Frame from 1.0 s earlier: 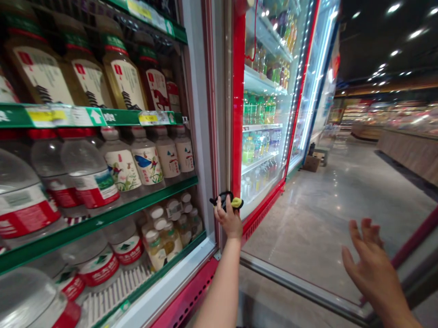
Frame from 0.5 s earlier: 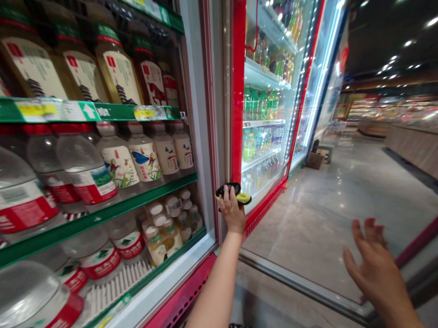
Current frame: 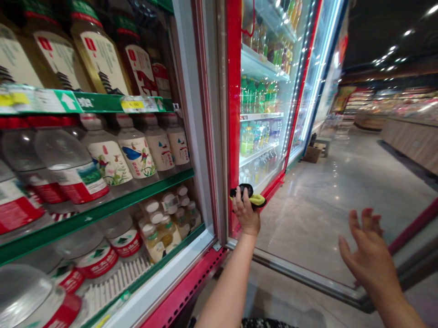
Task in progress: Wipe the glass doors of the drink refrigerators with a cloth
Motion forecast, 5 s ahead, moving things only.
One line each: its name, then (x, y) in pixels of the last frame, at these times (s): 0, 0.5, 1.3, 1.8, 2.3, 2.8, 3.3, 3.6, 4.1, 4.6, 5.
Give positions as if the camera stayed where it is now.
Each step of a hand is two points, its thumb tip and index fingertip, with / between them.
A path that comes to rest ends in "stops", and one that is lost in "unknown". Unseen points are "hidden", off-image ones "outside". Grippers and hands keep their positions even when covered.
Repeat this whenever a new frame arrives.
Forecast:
yellow and black cloth: (247, 195) (254, 194) (300, 223) (320, 231) (332, 227) (371, 233) (432, 225) (403, 246) (351, 255) (347, 246) (325, 248)
red-framed glass refrigerator door: (325, 137) (337, 133) (305, 127) (298, 123) (297, 118) (312, 113) (345, 109) (342, 113) (330, 119) (313, 122) (291, 138)
left hand: (253, 206)/(245, 194) (264, 202)/(253, 189) (299, 228)/(316, 225) (316, 234)/(339, 236) (327, 231)/(351, 231) (371, 241)/(397, 248) (425, 239)/outside (402, 256)/(428, 260) (359, 265)/(371, 266) (347, 256)/(360, 255) (334, 262)/(343, 264)
right hand: (338, 234)/(353, 214) (343, 232)/(355, 209) (366, 242)/(358, 217) (382, 257)/(368, 226) (391, 259)/(380, 229) outside/(411, 261) outside outside outside/(433, 252) (425, 257)/(405, 241) (393, 250)/(375, 230)

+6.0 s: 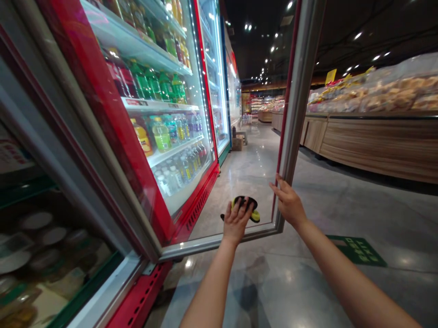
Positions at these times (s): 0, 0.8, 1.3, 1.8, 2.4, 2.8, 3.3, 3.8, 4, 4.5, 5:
yellow and black cloth: (243, 209) (220, 236) (213, 226) (175, 211) (167, 233) (127, 206) (134, 216) (158, 252) (161, 254) (180, 253) (202, 234)
red-framed glass refrigerator door: (195, 123) (205, 119) (219, 126) (225, 125) (223, 131) (220, 134) (221, 136) (218, 138) (218, 140) (219, 142) (221, 139)
left hand: (244, 215)/(252, 205) (223, 241)/(232, 238) (214, 231)/(222, 225) (185, 219)/(180, 206) (165, 239)/(172, 225) (134, 217)/(129, 200) (142, 225)/(135, 211) (161, 265)/(159, 246) (173, 258)/(166, 244) (192, 250)/(180, 240) (201, 241)/(195, 228)
right hand: (281, 196)/(267, 183) (263, 208)/(243, 202) (263, 209)/(246, 200) (262, 208)/(245, 200) (259, 209)/(245, 202) (258, 214)/(246, 202) (258, 215)/(246, 203) (257, 215)/(244, 202) (258, 216)/(245, 203) (257, 216)/(244, 204) (258, 209)/(244, 197)

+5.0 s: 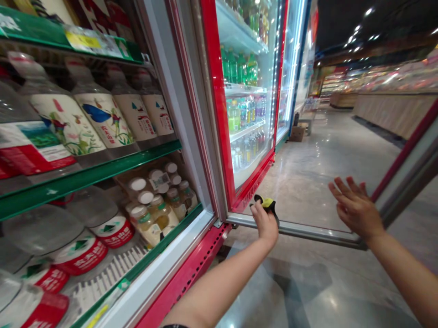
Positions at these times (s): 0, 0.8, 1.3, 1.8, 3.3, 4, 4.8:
yellow and black cloth: (266, 207) (255, 212) (260, 220) (258, 180) (308, 227) (326, 231) outside
red-framed glass refrigerator door: (311, 114) (310, 119) (311, 118) (304, 112) (290, 112) (295, 94) (335, 9)
left hand: (264, 212)/(259, 200) (253, 217)/(264, 211) (262, 229)/(272, 227) (257, 191)/(268, 182) (313, 239)/(325, 239) (341, 248)/(345, 245) outside
right hand: (341, 202)/(331, 183) (337, 200)/(332, 184) (339, 199)/(331, 183) (340, 200)/(332, 182) (364, 203)/(330, 189) outside/(412, 193) outside

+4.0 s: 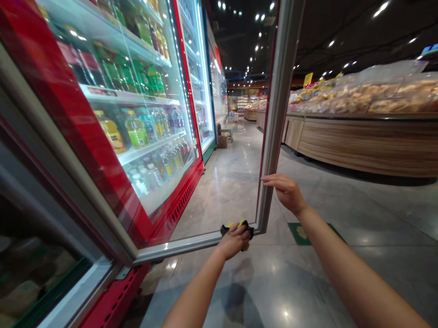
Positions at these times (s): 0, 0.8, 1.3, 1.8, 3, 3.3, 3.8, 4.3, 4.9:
yellow and black cloth: (238, 231) (287, 141) (281, 154) (284, 135) (273, 152) (276, 175) (265, 160) (265, 170) (240, 218)
red-framed glass refrigerator door: (171, 118) (162, 54) (162, 51) (169, 37) (163, 96) (169, 97) (165, 98) (167, 107) (175, 120)
left hand: (248, 241)/(251, 237) (283, 148)/(297, 138) (274, 164)/(286, 149) (286, 160)/(286, 132) (232, 201)/(238, 177) (228, 199)/(236, 177) (224, 200)/(234, 177) (221, 203)/(229, 180) (214, 211)/(220, 189)
right hand: (273, 185)/(262, 188) (304, 158)/(297, 149) (306, 159)/(297, 149) (279, 155)/(296, 131) (273, 166)/(267, 157) (271, 188)/(275, 175) (267, 172)/(262, 162) (268, 180)/(260, 172) (242, 226)/(231, 227)

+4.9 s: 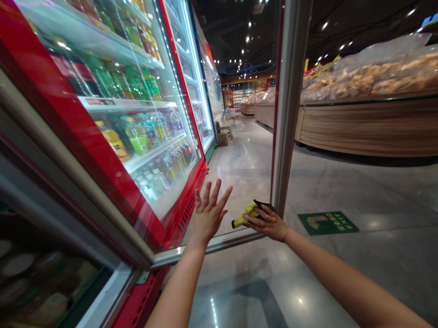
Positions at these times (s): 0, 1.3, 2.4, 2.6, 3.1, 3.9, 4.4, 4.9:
yellow and black cloth: (252, 214) (244, 230) (251, 215) (255, 171) (272, 153) (271, 203) (292, 222) (284, 164)
red-framed glass refrigerator door: (178, 123) (179, 123) (174, 119) (172, 117) (169, 115) (174, 114) (174, 119) (164, 108)
left hand: (226, 210)/(231, 188) (218, 214)/(225, 192) (219, 212)/(224, 190) (219, 211)/(224, 189) (218, 210)/(223, 189) (241, 216)/(251, 198) stops
right hand: (254, 222)/(245, 224) (246, 240)/(241, 239) (256, 219)/(251, 221) (257, 185)/(248, 180) (270, 168)/(261, 160) (274, 213)/(265, 210) (294, 232)/(286, 221) (277, 173)/(284, 159)

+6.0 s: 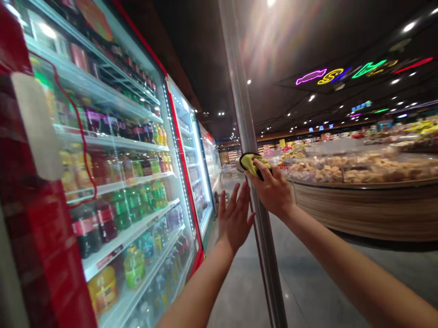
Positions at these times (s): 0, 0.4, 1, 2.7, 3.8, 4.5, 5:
yellow and black cloth: (254, 165) (240, 79) outside hidden hidden hidden hidden
red-framed glass refrigerator door: (144, 169) (117, 107) (98, 18) hidden hidden hidden hidden
left hand: (255, 212)/(251, 188) (238, 130)/(235, 100) outside unknown
right hand: (255, 180)/(242, 170) (240, 97)/(225, 87) outside unknown

